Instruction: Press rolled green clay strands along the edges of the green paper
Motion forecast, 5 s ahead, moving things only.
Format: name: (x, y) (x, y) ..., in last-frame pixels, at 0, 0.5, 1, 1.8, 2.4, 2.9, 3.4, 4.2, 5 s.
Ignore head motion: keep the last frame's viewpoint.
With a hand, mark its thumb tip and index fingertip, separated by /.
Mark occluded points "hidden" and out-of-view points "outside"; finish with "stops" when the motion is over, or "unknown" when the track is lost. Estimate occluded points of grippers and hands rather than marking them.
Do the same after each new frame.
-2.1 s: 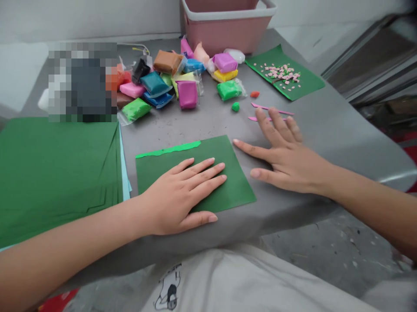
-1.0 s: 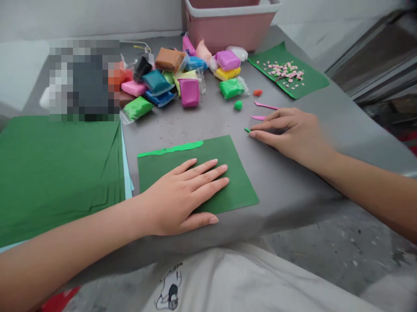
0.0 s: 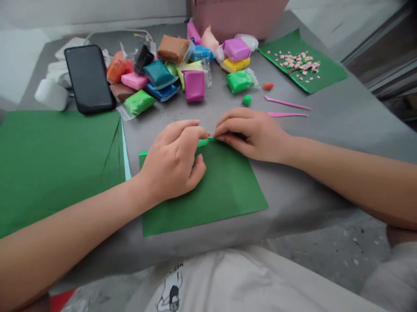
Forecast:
small green paper sheet: (203, 182) (203, 182) (203, 182) (203, 182) (203, 182) (203, 182) (203, 182) (207, 177) (234, 178)
rolled green clay strand: (214, 139) (213, 137) (217, 136) (219, 135) (223, 136) (226, 136) (227, 126) stops
pink plastic clay knife: (287, 114) (287, 114) (287, 114) (287, 114) (287, 114) (287, 114) (280, 113) (272, 111) (234, 131)
left hand: (194, 154)/(209, 140) (198, 153)/(211, 141) (199, 154)/(211, 137) (202, 156)/(215, 136) (201, 159)/(217, 137) (201, 158)/(217, 137) (200, 159)/(218, 137) (207, 219)/(224, 189) (262, 227)/(268, 185)
right hand: (218, 136)/(212, 143) (221, 134)/(210, 140) (226, 135)/(220, 133) (220, 132)/(218, 134) (229, 131)/(224, 134) (239, 132)/(226, 133) (249, 128)/(235, 134) (277, 114)/(276, 114) (247, 135)/(229, 134)

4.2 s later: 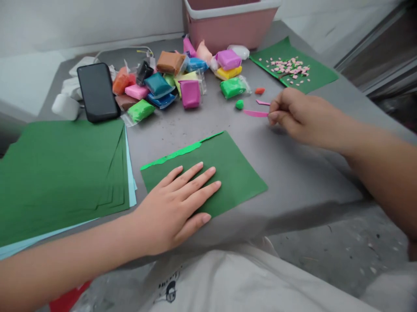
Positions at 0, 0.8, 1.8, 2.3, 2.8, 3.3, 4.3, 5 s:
small green paper sheet: (205, 178) (230, 178) (232, 176) stops
pink plastic clay knife: (263, 114) (224, 133) (219, 137) (224, 130) (218, 139) (232, 133) (237, 125) (240, 118)
left hand: (204, 217)/(220, 188) (256, 224)/(263, 184) (268, 232)/(266, 181) (266, 230)/(265, 182) (258, 215)/(264, 185) (259, 210)/(264, 183) stops
right hand: (270, 117)/(268, 117) (239, 137)/(224, 136) (239, 139)/(225, 140) (245, 126)/(228, 134) (232, 136)/(218, 141) (235, 140)/(217, 140) (234, 128)/(225, 129) (230, 119)/(235, 126)

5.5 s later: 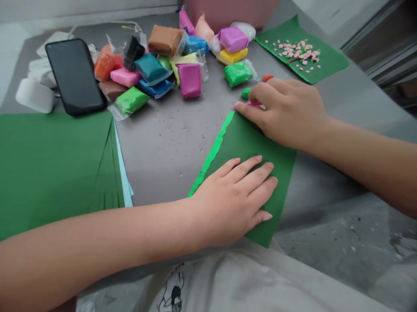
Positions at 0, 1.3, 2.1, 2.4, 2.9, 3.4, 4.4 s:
small green paper sheet: (242, 175) (243, 184) (238, 189) (233, 186) (223, 181) (186, 164) (182, 162)
pink plastic clay knife: (253, 104) (258, 94) (233, 114) (234, 110) (233, 110) (232, 111) (246, 103)
left hand: (268, 209)/(273, 181) (258, 238)/(272, 200) (269, 228)/(292, 210) (273, 234)/(279, 215) (228, 227)/(230, 216) (148, 172)/(152, 189) (190, 179)/(192, 143)
right hand: (236, 104)/(236, 111) (255, 95)/(244, 91) (235, 113)/(225, 114) (238, 110)/(226, 110) (237, 108)/(226, 109) (237, 110)/(225, 111) (242, 102)/(236, 104)

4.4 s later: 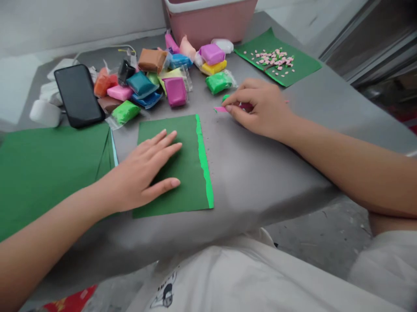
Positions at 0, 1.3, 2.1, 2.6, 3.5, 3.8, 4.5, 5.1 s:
small green paper sheet: (173, 165) (170, 143) stops
pink plastic clay knife: (227, 108) (216, 152) (211, 165) (209, 167) (209, 162) (209, 161) (206, 159) (206, 147)
left hand: (177, 178)/(180, 147) (188, 185)/(202, 167) (192, 191)/(199, 177) (192, 189)/(202, 179) (193, 190)/(202, 181) (193, 189)/(201, 180) (195, 189)/(196, 178) (192, 189)/(194, 179)
right hand: (223, 108)/(220, 110) (223, 147)/(215, 152) (215, 163)/(210, 170) (215, 160)/(207, 170) (208, 169)/(209, 176) (206, 167)/(211, 172) (205, 159)/(206, 160) (212, 138)/(204, 146)

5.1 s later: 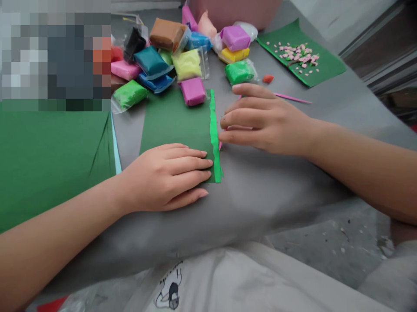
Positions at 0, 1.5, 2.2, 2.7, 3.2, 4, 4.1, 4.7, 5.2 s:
pink plastic clay knife: (221, 144) (221, 145) (220, 152) (220, 157) (222, 158) (221, 164) (224, 166) (223, 152) (221, 159)
right hand: (231, 134)/(218, 142) (234, 127)/(216, 142) (235, 136)/(216, 145) (235, 138)/(216, 149) (238, 141)/(221, 149) (232, 149)/(220, 156) (236, 149)/(222, 158) (242, 132)/(223, 144) (235, 140)/(218, 150)

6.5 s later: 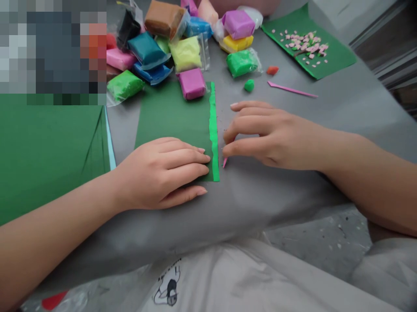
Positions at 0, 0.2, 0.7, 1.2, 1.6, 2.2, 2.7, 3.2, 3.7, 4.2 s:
pink plastic clay knife: (225, 161) (224, 162) (221, 168) (232, 160) (231, 166) (227, 166) (227, 173) (228, 161) (228, 156) (246, 126)
magenta clay packet: (192, 83) (192, 83) (192, 83) (192, 83) (192, 83) (192, 83) (200, 87) (204, 78) (192, 36) (186, 36)
left hand: (206, 189)/(209, 176) (206, 189)/(208, 176) (205, 185)/(209, 167) (195, 171)/(193, 141) (195, 171)/(187, 134) (192, 178)/(191, 140) (195, 120)/(205, 87) (199, 78)/(192, 75) outside/(183, 28) (209, 127)/(189, 104)
right hand: (243, 137)/(221, 155) (245, 141)/(220, 157) (238, 151)/(219, 165) (243, 145)/(226, 162) (245, 146)/(231, 162) (242, 146)/(225, 164) (245, 155)/(226, 172) (255, 136)/(229, 155) (253, 137)/(229, 154) (264, 113)/(243, 128)

